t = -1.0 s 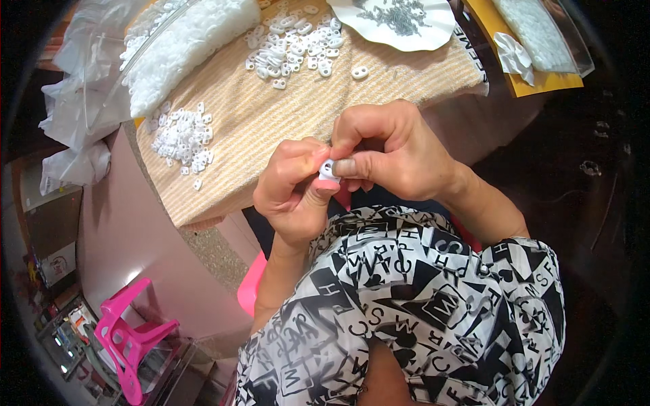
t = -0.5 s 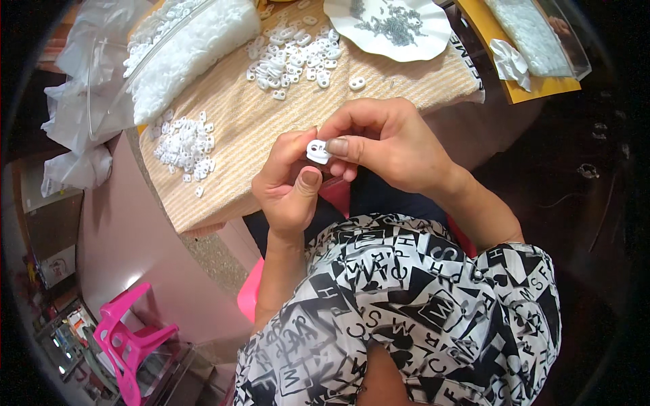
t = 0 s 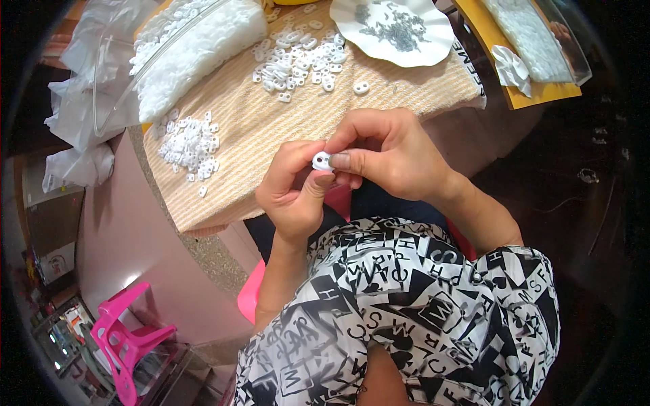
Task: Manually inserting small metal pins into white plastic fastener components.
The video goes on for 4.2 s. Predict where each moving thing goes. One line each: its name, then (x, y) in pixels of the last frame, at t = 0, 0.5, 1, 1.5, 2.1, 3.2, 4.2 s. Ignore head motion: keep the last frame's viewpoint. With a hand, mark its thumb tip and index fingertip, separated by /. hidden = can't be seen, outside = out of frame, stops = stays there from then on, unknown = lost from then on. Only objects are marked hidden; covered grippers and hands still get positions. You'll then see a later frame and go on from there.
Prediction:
white plastic two-hole fastener: (323, 161) (324, 155) (320, 148) (321, 146) (320, 144) hidden hidden
left hand: (329, 177)/(319, 143) (333, 168)/(315, 141) (323, 160)/(306, 142) (324, 158)/(307, 140) (317, 156)/(308, 141) (153, 128)/(153, 125) (255, 81)/(253, 74)
right hand: (333, 160)/(331, 158) (335, 150)/(330, 148) (334, 142)/(329, 140) (335, 138)/(317, 131) (328, 142)/(314, 136) (364, 98)/(358, 86) (376, 21)/(376, 22)

